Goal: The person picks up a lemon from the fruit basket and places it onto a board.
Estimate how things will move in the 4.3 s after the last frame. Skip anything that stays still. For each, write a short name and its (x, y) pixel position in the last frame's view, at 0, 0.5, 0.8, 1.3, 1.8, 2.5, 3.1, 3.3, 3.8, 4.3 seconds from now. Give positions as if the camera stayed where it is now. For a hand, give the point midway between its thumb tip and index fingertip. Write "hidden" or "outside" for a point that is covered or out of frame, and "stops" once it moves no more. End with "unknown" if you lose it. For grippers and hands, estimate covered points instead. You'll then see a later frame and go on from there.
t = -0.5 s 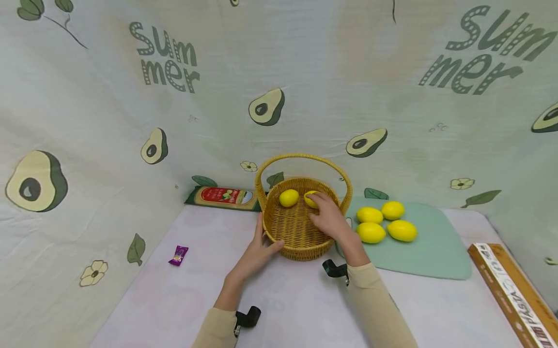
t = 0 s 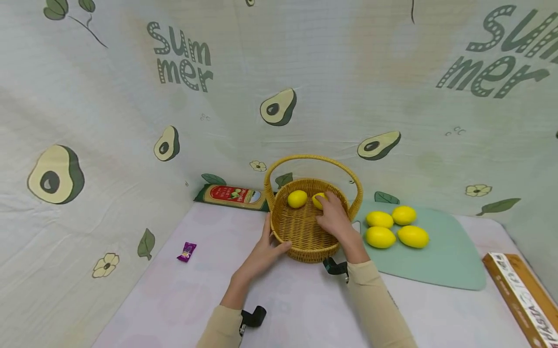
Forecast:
yellow lemon: (320, 201) (318, 205) (319, 217) (318, 224) (328, 222) (355, 233) (373, 253) (376, 256) (381, 253) (382, 250)
right hand: (320, 206) (321, 209) (320, 214) (317, 224) (327, 223) (354, 236) (374, 253) (379, 256) (386, 253) (393, 250)

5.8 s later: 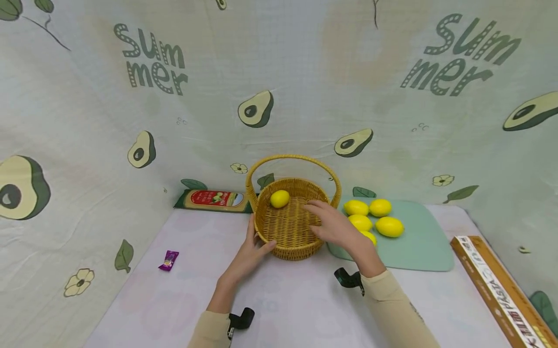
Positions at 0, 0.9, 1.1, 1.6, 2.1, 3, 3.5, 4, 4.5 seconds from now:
yellow lemon: (280, 198) (279, 199) (278, 199) (274, 209) (279, 220) (298, 216) (322, 221) (357, 227) (388, 235)
right hand: (307, 219) (281, 203) (279, 201) (274, 208) (277, 223) (294, 221) (318, 224) (353, 229) (386, 237)

